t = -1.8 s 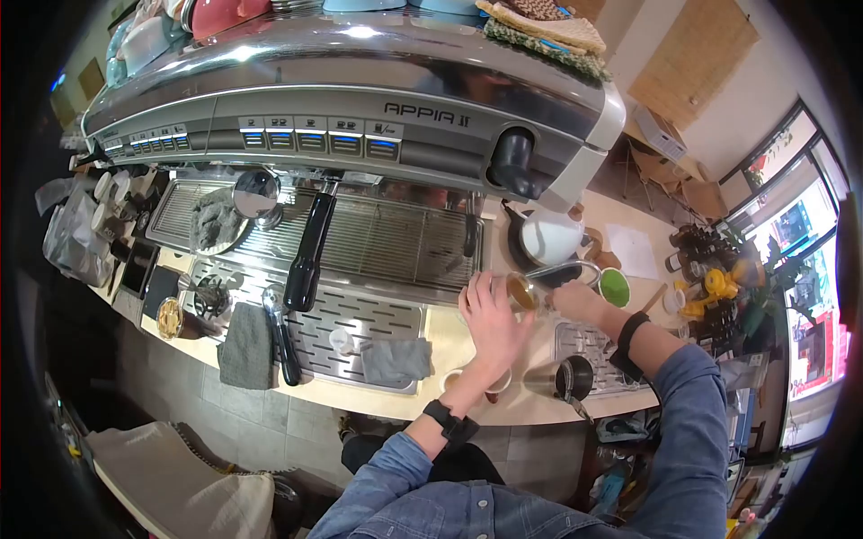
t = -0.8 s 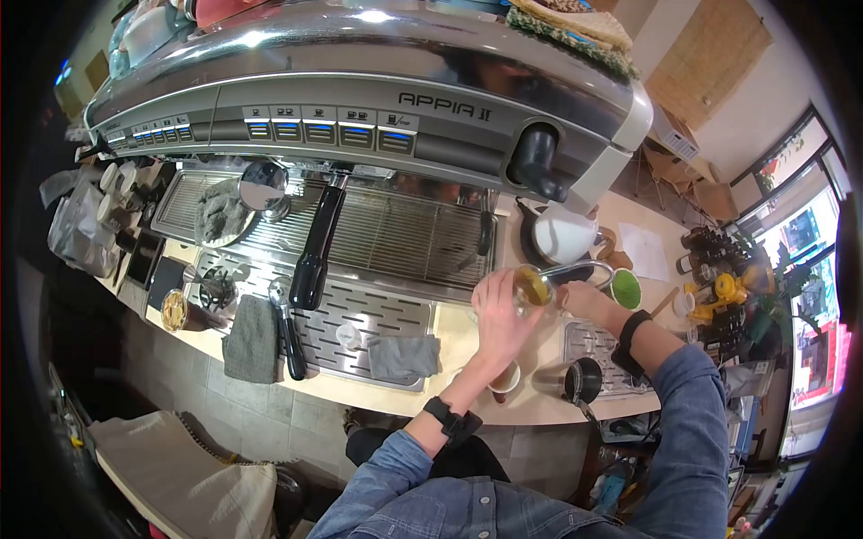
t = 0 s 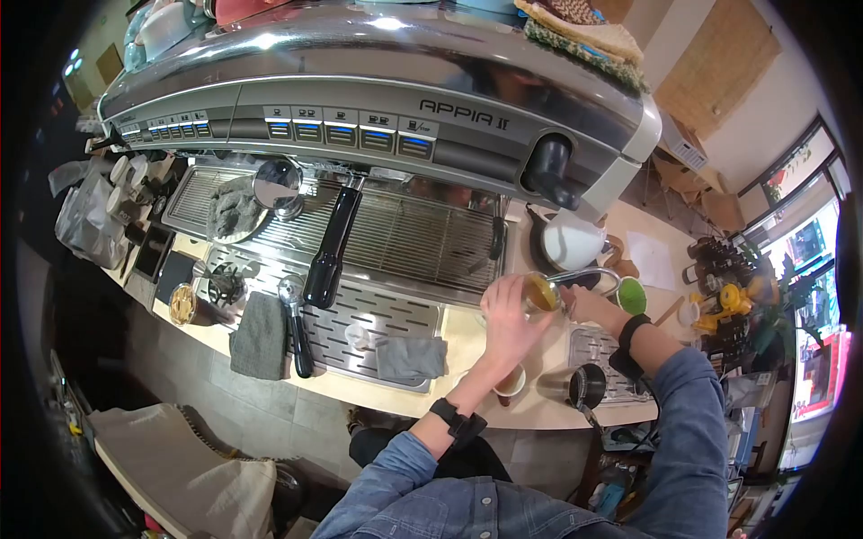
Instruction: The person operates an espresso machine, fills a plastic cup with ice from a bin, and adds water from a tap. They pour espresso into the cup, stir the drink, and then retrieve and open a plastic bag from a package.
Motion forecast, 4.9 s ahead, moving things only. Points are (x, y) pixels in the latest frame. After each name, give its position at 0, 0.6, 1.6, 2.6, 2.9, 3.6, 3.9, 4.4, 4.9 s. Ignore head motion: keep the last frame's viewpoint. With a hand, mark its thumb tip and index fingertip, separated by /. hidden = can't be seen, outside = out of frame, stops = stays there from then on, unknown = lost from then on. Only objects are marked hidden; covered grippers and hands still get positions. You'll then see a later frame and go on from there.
small steel espresso cup with handle: (541, 292) (530, 330) (332, 376) (329, 314) (316, 313) (178, 291) (174, 295) (167, 299) (275, 313)
left hand: (549, 312)/(525, 277) (535, 350)/(521, 308) (280, 393)/(278, 372) (249, 392)/(246, 387) (268, 371)/(261, 359) (204, 366)/(205, 352) (203, 374)/(206, 361) (205, 373)/(207, 362) (217, 385)/(219, 375)
right hand: (568, 315)/(565, 292) (589, 331)/(593, 324) (350, 407)/(351, 406) (345, 341)/(344, 343) (328, 342)/(330, 346) (182, 317)/(185, 316) (178, 324)/(177, 319) (174, 325)/(175, 321) (274, 340)/(275, 341)

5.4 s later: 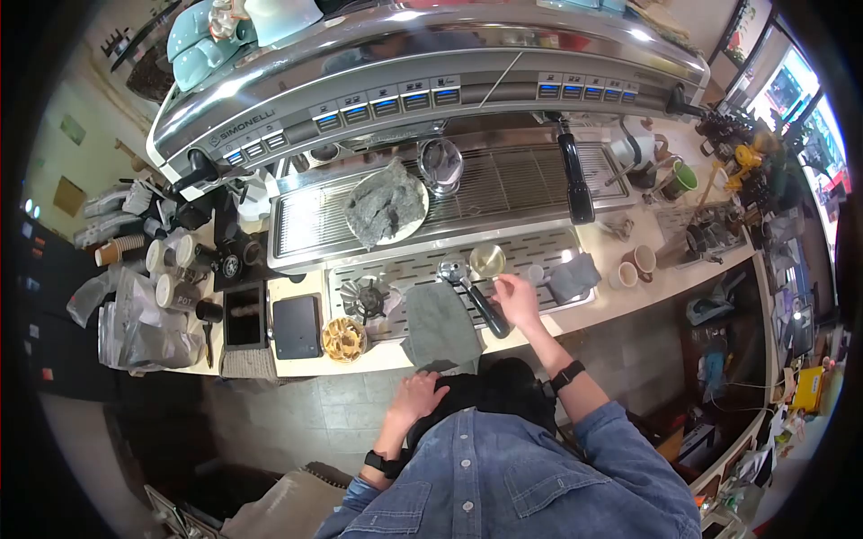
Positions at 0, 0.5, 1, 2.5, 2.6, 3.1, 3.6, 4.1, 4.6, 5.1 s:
left hand: (448, 389)/(436, 379) (464, 383)/(453, 374) (456, 381)/(446, 382) (331, 439)/(326, 439) (309, 442)/(305, 441) (226, 487)/(229, 486) (160, 445)/(163, 447) (122, 368)/(124, 367) (130, 321)/(131, 319) (147, 308)/(149, 305)
right hand: (497, 284)/(497, 282) (544, 267)/(548, 248) (560, 267)/(565, 252) (351, 434)/(348, 426) (341, 431)/(338, 424) (233, 454)/(232, 449) (185, 424)/(185, 420) (160, 391)/(163, 386) (168, 414)/(172, 410) (176, 426)/(181, 423)

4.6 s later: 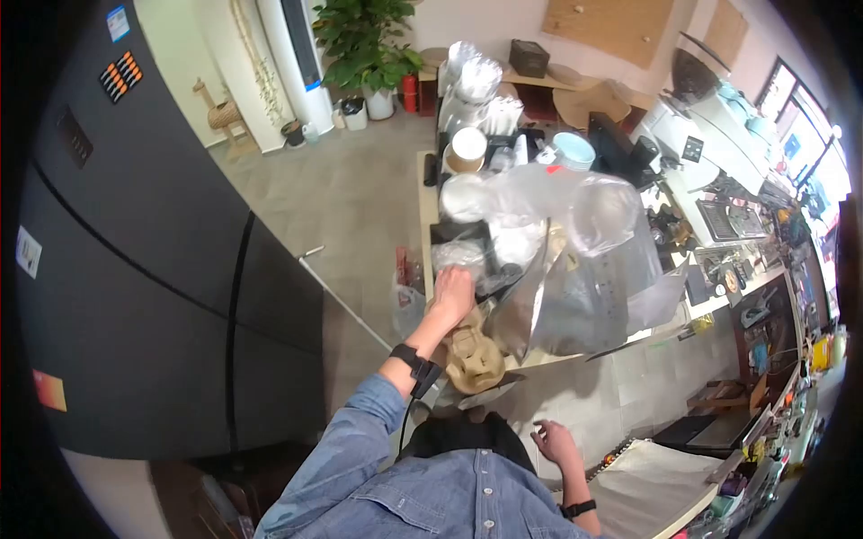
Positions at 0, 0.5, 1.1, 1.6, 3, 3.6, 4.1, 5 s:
round white sealing paper: hidden hidden hidden (367, 296) (360, 332) (372, 348) (369, 378) (660, 477)
clear plastic cup lid: hidden hidden hidden hidden hidden (433, 189) (488, 248) hidden
clear plastic lid sleeve with red mark: (553, 205) (553, 205) (553, 205) (517, 201) (501, 217) (488, 224) (493, 218) (536, 290)
left hand: (472, 287)/(467, 284) (468, 273)/(468, 270) (471, 273)/(463, 277) (350, 276)/(359, 291) (355, 307)/(358, 327) (364, 318)/(366, 336) (361, 394)/(363, 379) (667, 466)/(664, 463)
right hand: (533, 436)/(537, 427) (549, 446)/(554, 438) (608, 231)/(606, 220) (500, 202)/(491, 196) (451, 211)/(457, 207) (447, 206)/(453, 206) (489, 253)/(488, 239) (654, 488)/(673, 476)

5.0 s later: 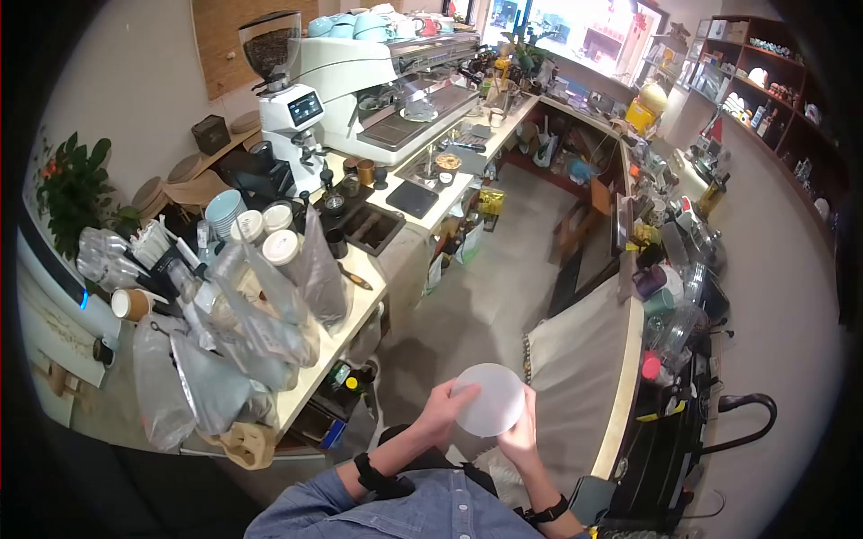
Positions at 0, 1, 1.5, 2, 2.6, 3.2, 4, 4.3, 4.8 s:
round white sealing paper: (488, 400) (485, 165) (465, 130) (452, 136) stops
clear plastic cup lid: hidden hidden (493, 150) (466, 116) (445, 127) (450, 122) (449, 131) stops
left hand: (477, 389)/(482, 383) (473, 188)/(472, 195) (444, 156)/(443, 161) (435, 166)/(437, 170) (433, 169)/(438, 172) (433, 169)/(432, 173) (460, 161)/(444, 149) stops
right hand: (492, 414)/(505, 385) (488, 224)/(493, 213) (493, 180)/(495, 173) (467, 151)/(464, 138) (453, 163)/(445, 147) (453, 161)/(445, 148) (462, 160)/(453, 158) (454, 158)/(452, 161) (452, 159)/(450, 164)

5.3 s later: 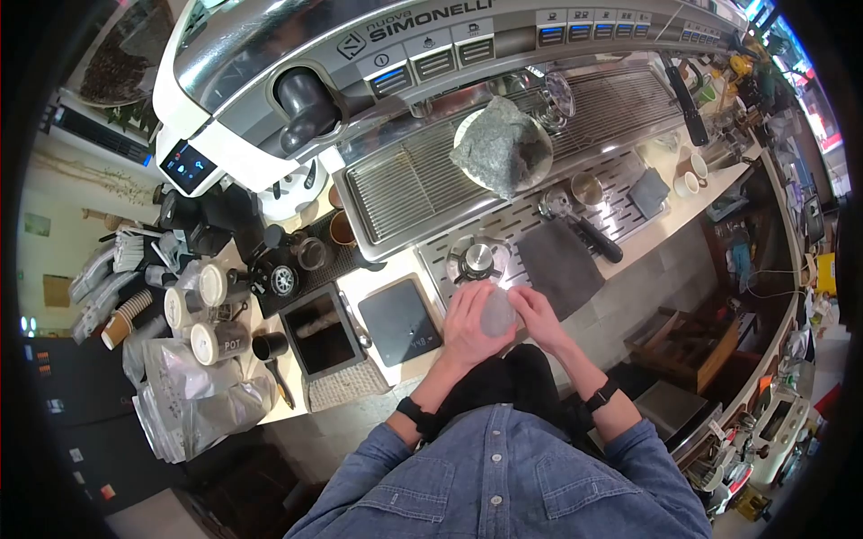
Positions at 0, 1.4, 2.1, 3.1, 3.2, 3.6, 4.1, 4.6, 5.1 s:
clear plastic cup of iced coffee: (494, 314) (445, 392) (411, 452) hidden hidden hidden hidden hidden hidden
round white sealing paper: (495, 313) (438, 396) (409, 450) hidden hidden hidden hidden hidden hidden
clear plastic cup lid: (495, 313) (438, 396) (409, 450) hidden hidden hidden hidden hidden hidden
long white-handled floor squeegee: hidden hidden hidden (238, 360) (238, 360) (238, 360) (238, 360) (259, 350) (256, 352)
left hand: (510, 322)/(493, 289) (405, 409)/(408, 407) (334, 493)/(331, 489) (244, 501)/(245, 498) (233, 496)/(234, 494) (241, 492)/(246, 490) (267, 492)/(271, 496) (272, 474)/(271, 475) (270, 465)/(269, 466)
right hand: (509, 296)/(503, 299) (461, 364)/(457, 359) (342, 474)/(338, 470) (260, 465)/(258, 459) (251, 467)/(249, 461) (234, 462)/(236, 459) (249, 413)/(253, 412) (301, 382)/(301, 375) (291, 390)/(294, 387)

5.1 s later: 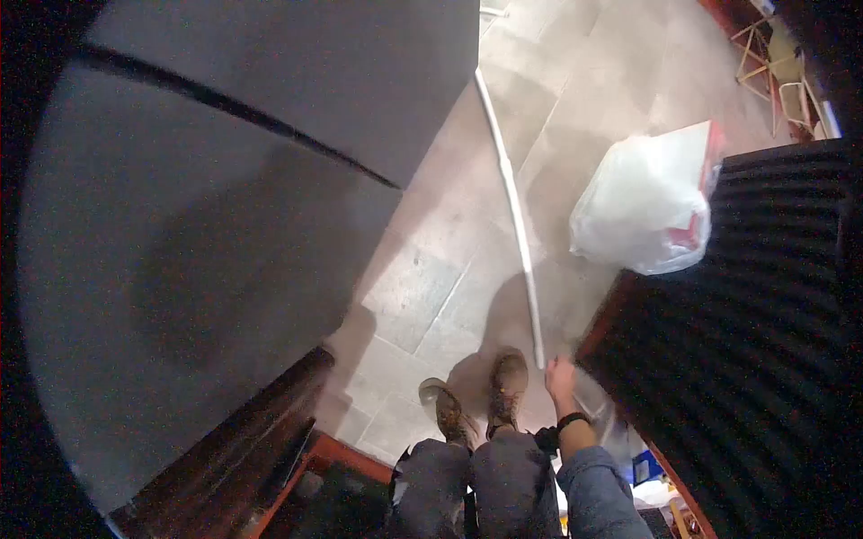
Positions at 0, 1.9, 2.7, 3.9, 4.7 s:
long white-handled floor squeegee: (515, 209) outside hidden hidden hidden
left hand: (414, 519)/(390, 506) outside unknown

